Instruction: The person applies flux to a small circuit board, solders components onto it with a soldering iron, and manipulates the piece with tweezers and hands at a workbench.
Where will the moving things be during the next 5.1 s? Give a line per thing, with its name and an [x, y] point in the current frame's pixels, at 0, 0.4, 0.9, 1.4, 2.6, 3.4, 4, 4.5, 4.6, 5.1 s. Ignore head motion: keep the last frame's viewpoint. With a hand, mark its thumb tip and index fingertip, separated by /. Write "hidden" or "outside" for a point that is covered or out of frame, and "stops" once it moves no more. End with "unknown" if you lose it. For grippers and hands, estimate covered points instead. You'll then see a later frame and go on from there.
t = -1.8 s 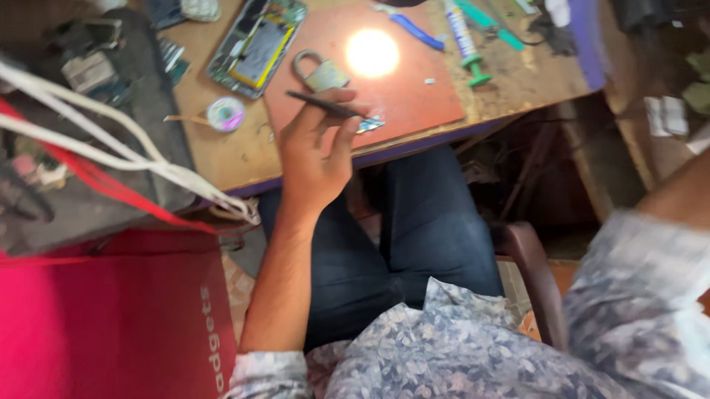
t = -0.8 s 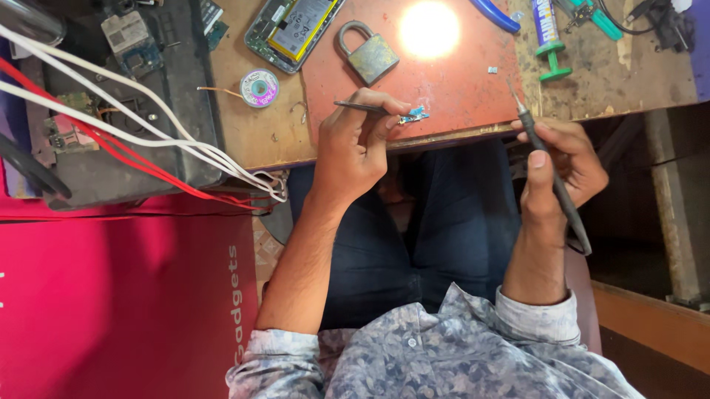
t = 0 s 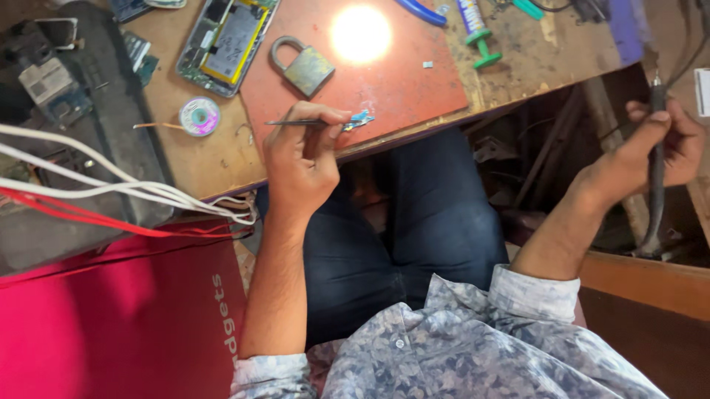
soldering iron with dark handle: [657, 144] [653, 143] [652, 139] [647, 140] [474, 158] [448, 166] stops
small blue circuit board: [357, 120] [357, 120] [355, 121] [354, 122] [369, 115] [374, 115] stops
right hand: [667, 114]/[672, 110] [663, 111]/[660, 104] [663, 107]/[654, 101] [656, 109]/[653, 101] [449, 142]/[448, 124] [423, 150]/[419, 136] stops

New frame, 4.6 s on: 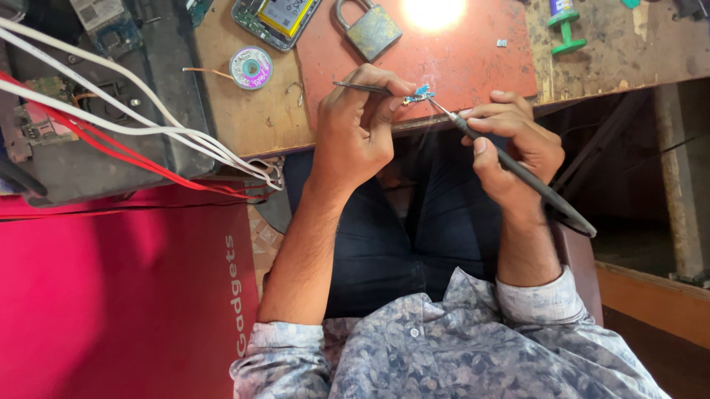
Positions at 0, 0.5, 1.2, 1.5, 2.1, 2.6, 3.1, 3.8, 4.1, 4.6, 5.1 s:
black metal tweezers: [372, 89] [372, 88] [368, 87] [369, 87] [368, 87] [363, 89] [355, 88] [354, 91] [364, 90] stops
soldering iron with dark handle: [504, 158] [503, 157] [502, 159] [511, 152] [505, 157] [580, 155] outside outside [561, 166] [501, 156] [500, 157]
right hand: [475, 139]/[473, 121] [476, 136]/[473, 120] [472, 141]/[468, 121] [480, 130]/[475, 114] [474, 137]/[470, 117] [567, 132]/[565, 112] outside outside [544, 129]/[539, 119] [475, 132]/[473, 118] [474, 135]/[471, 119]

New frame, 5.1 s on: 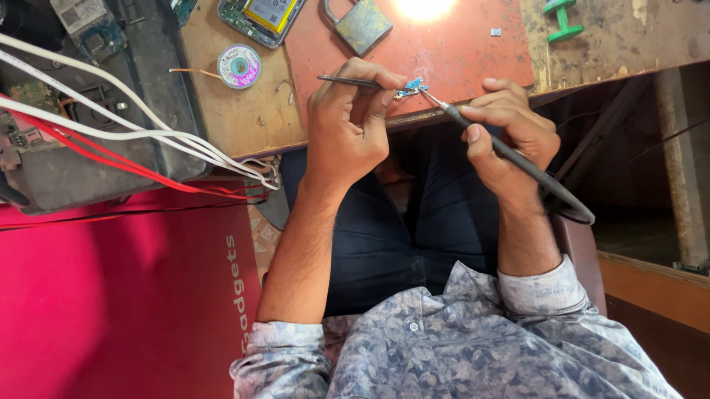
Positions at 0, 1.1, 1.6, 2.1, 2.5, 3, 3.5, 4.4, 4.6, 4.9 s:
soldering iron with dark handle: [497, 145] [534, 144] outside [708, 150] [696, 148] [696, 147] [700, 148] [523, 133] [518, 127] [518, 128]
left hand: [390, 86]/[390, 82] [388, 85]/[390, 82] [385, 87]/[383, 81] [388, 82]/[382, 76] [383, 81]/[377, 76] [385, 82]/[378, 77] [385, 81]/[380, 75] [384, 83]/[384, 79] [388, 80]/[388, 76] [393, 80]/[393, 72]
right hand: [470, 123]/[466, 108] [505, 110]/[497, 99] outside outside outside outside outside [480, 109]/[474, 98] stops

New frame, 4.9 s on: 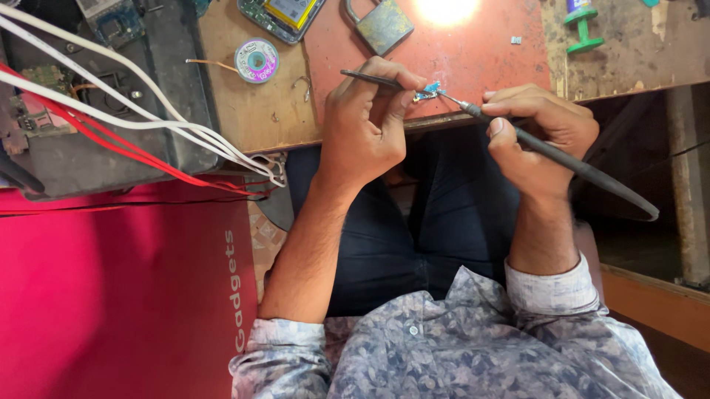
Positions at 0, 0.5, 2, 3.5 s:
black metal tweezers: [379, 80] [378, 79] [378, 79] [330, 67]
soldering iron with dark handle: [532, 142] [523, 154] [523, 148] [464, 114]
left hand: [410, 87]/[411, 80] [410, 86]/[410, 80] [409, 84]/[410, 80] [361, 70]/[343, 56]
right hand: [498, 120]/[493, 113] [487, 128]/[485, 108] [490, 127]/[488, 115] [418, 94]/[456, 63]

